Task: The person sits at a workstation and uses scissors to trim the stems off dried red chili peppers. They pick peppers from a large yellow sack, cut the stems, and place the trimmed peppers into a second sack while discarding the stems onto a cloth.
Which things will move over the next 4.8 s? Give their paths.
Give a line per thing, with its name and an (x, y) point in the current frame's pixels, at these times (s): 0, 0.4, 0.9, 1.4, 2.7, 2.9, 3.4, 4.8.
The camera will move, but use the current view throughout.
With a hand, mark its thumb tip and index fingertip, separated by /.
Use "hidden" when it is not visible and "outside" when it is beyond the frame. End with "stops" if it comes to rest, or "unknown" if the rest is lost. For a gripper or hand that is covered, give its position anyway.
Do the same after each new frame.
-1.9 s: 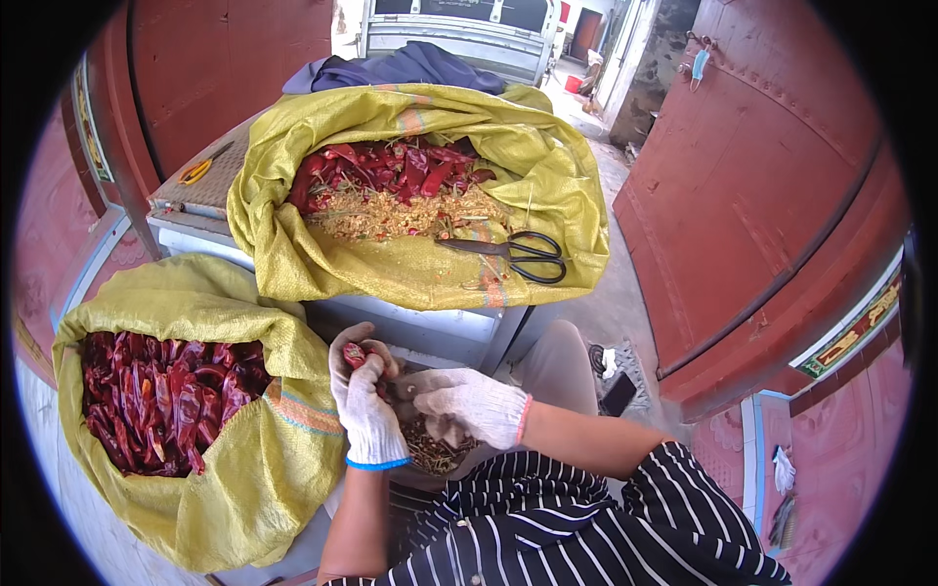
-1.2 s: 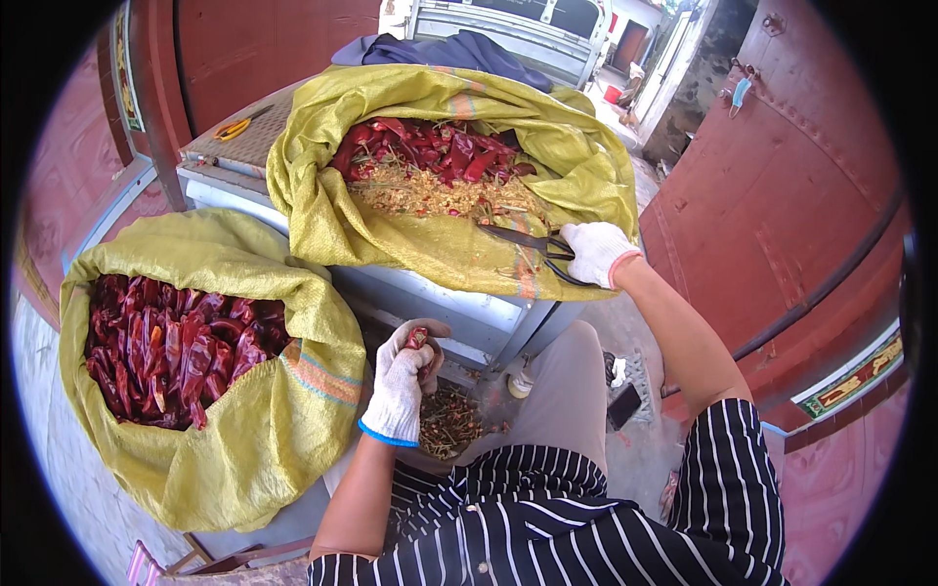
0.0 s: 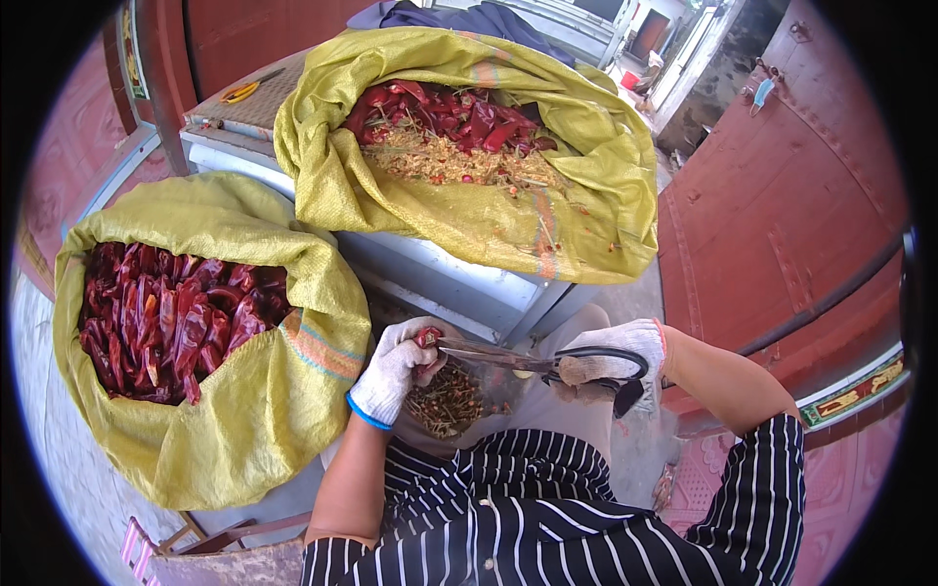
black-handled scissors: (545, 365) (545, 360) (520, 356) (513, 363) (478, 343) (479, 342) (497, 338) (569, 208)
bunch of dried red chili peppers: (428, 340) (431, 344) (422, 365) (419, 361) (413, 337) (414, 337) (427, 345) (144, 298)
left hand: (426, 359)/(447, 342) (427, 365)/(445, 351) (425, 378)/(447, 371) (413, 369)/(437, 371) (414, 345)/(418, 338) (416, 346)/(425, 341) (429, 348)/(441, 344) (144, 312)/(126, 267)
right hand: (560, 389)/(565, 397) (550, 372)/(556, 389) (529, 364)/(554, 385) (534, 358)/(540, 395) (485, 377)/(501, 331) (481, 381)/(500, 333) (493, 373)/(516, 331) (511, 153)/(493, 136)

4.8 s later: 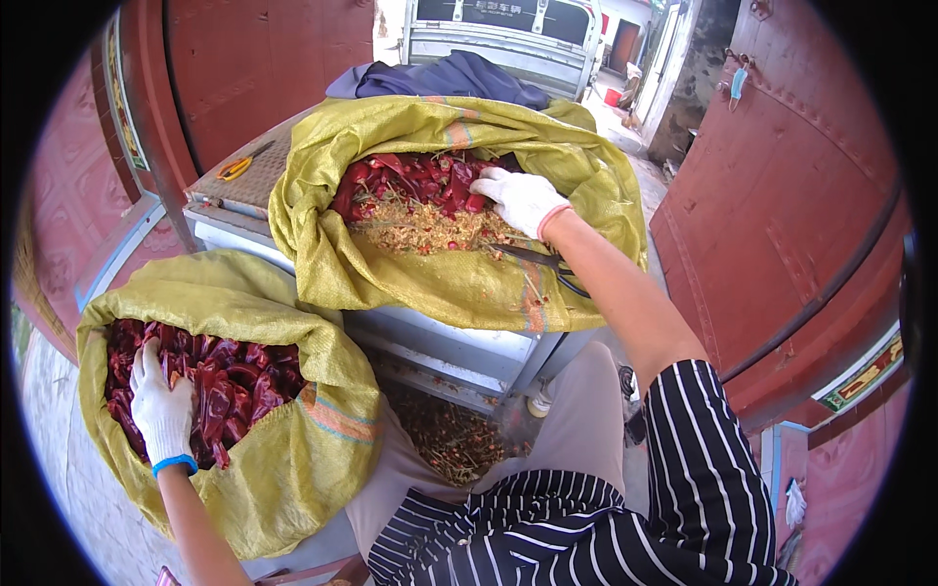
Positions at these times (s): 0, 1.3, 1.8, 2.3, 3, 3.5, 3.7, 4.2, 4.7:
bunch of dried red chili peppers: hidden (450, 369) (463, 383) (451, 382) (424, 391) (439, 386) (433, 394) (437, 400) (450, 407)
left hand: (171, 381)/(149, 340) (460, 373)/(458, 352) (462, 395)/(470, 392) (458, 399)/(464, 393) (437, 403)/(440, 390) (448, 397)/(446, 372) (450, 398)/(445, 375) (460, 410)/(461, 391) (466, 414)/(464, 401)
right hand: (499, 205)/(480, 190) (468, 369)/(461, 351) (468, 358)/(461, 365) (496, 351)/(495, 346) (480, 193)/(490, 182) (455, 422)/(461, 403) (457, 405)/(467, 387) (448, 392)/(446, 382) (469, 363)/(461, 372)

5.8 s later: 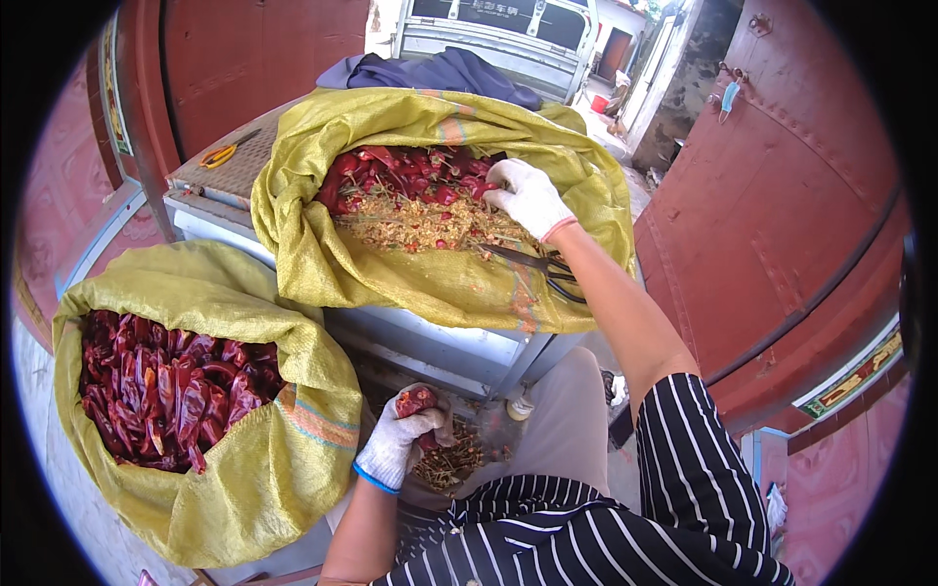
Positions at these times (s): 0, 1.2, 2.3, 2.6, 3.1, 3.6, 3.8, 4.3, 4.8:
left hand: (435, 419)/(437, 404) (440, 419)/(441, 383) (439, 415)/(435, 397) (444, 425)/(439, 408) (422, 421)/(425, 399) (432, 417)/(420, 385) (427, 426)/(419, 388) (429, 430)/(440, 396) (432, 419)/(431, 392)
right hand: (489, 196)/(492, 183) (439, 390)/(435, 377) (484, 382)/(486, 377) (514, 208)/(518, 194) (515, 275)/(507, 262) (458, 425)/(451, 419) (458, 404)/(452, 387) (443, 401)/(435, 389) (443, 378)/(432, 384)

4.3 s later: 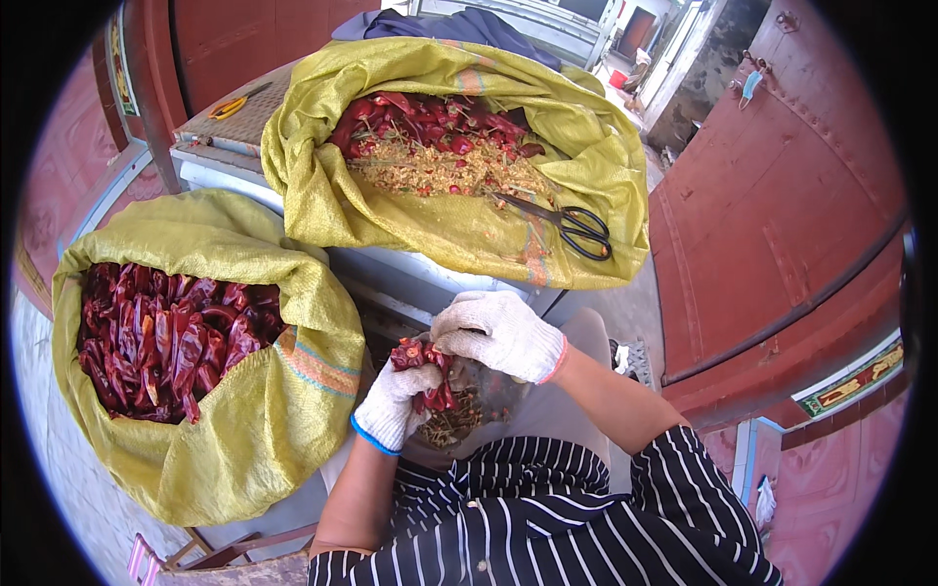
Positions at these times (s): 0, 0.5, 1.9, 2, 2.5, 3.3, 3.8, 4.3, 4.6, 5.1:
bunch of dried red chili peppers: (422, 360) (423, 357) (103, 322) (106, 324) (103, 360) (103, 360) (103, 360) hidden hidden hidden
bunch of dried red chili peppers: hidden hidden hidden (543, 137) (523, 172) (465, 354) (427, 360) (438, 351) (440, 343) (428, 351)
left hand: (430, 381)/(444, 347) (434, 370)/(434, 343) (131, 335)/(101, 325) (134, 335)/(101, 320) (188, 332)/(173, 303) (169, 367)/(164, 348) (455, 397)/(440, 331) (452, 366)/(455, 344) (447, 358)/(449, 340) (448, 370)/(443, 356)
right hand: (448, 349)/(439, 338) (448, 327)/(436, 333) (540, 151)/(533, 135) (547, 147)/(543, 128) (537, 161)/(531, 136) (473, 329)/(454, 322) (441, 351)/(423, 340) (437, 340)/(432, 337) (456, 304)/(452, 317) (481, 150)/(492, 149)

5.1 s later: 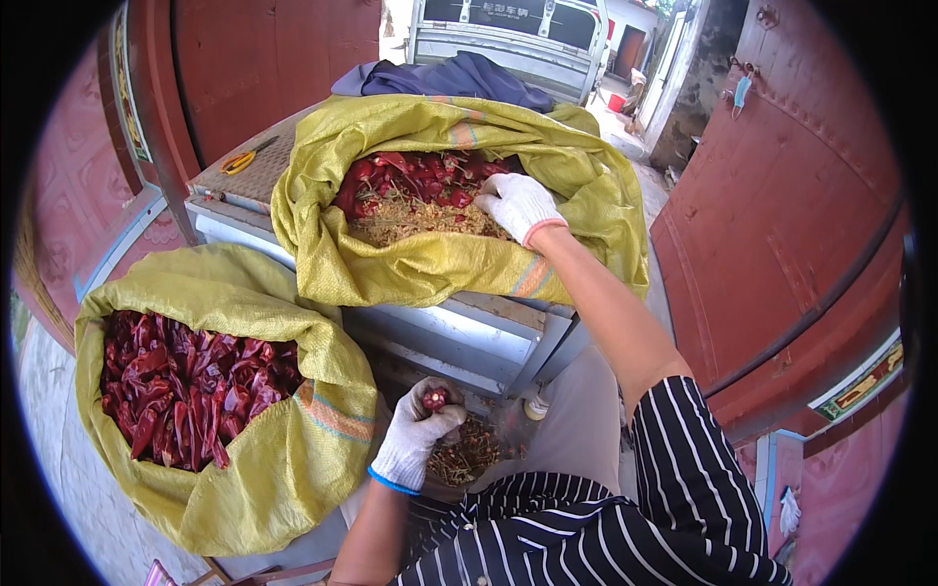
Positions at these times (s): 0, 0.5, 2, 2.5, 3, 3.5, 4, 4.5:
bunch of dried red chili peppers: (434, 400) (433, 400) (441, 403) (429, 403) (393, 361) (392, 375) (420, 402) (435, 405)
left hand: (453, 417)/(448, 403) (455, 409)/(458, 402) (461, 421)/(454, 387) (454, 423)/(449, 396) (404, 367)/(399, 344) (406, 383)/(400, 360) (457, 427)/(444, 391) (464, 421)/(457, 377)
right hand: (473, 203)/(484, 199) (464, 198)/(473, 198) (446, 177)/(464, 156) (450, 232)/(439, 214) (442, 358)/(433, 336) (479, 212)/(481, 208) (489, 391)/(476, 381) (460, 410)/(441, 394)

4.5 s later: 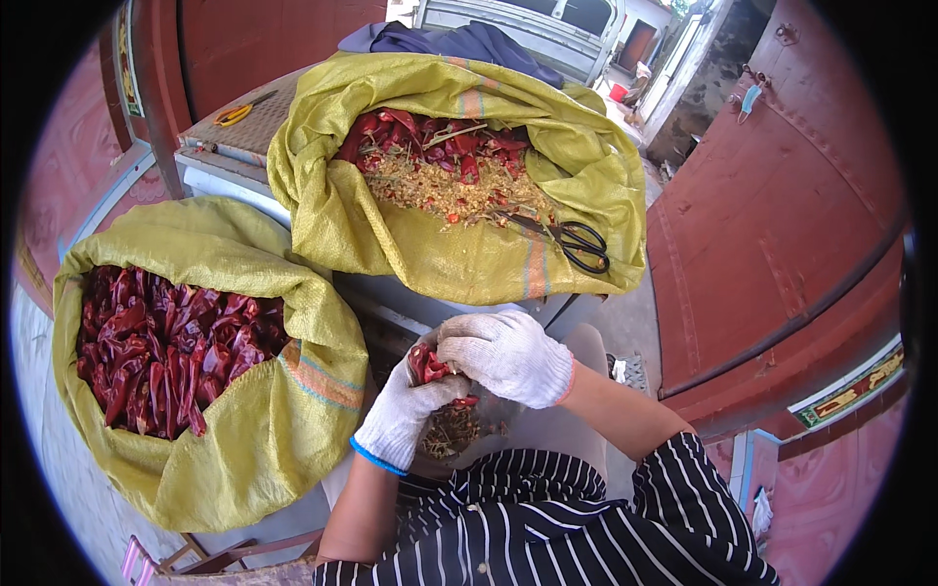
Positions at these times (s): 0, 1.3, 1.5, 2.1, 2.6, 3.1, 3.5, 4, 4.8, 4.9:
black-handled scissors: (555, 234) (555, 234) (555, 234) (555, 234) (561, 240) (607, 229) (533, 376) (524, 401) (509, 403) (512, 403)
bunch of dried red chili peppers: (432, 369) (407, 366) (406, 367) (425, 366) (422, 356) (419, 357) (415, 359) (409, 363) stops
left hand: (461, 389)/(456, 343) (433, 383)/(431, 365) (428, 384)/(426, 367) (454, 389)/(437, 354) (447, 380)/(435, 340) (436, 376)/(427, 349) (435, 376)/(422, 353) (430, 381)/(419, 357) (446, 377)/(434, 362) (440, 379)/(428, 365)
right hand: (459, 376)/(442, 358) (498, 202)/(480, 185) (480, 177)/(461, 164) (465, 348)/(457, 341) (576, 243)/(574, 225) (615, 252)/(629, 241) (544, 392)/(555, 360) (522, 422)/(534, 408) (498, 424)/(528, 402) (501, 425)/(530, 403)

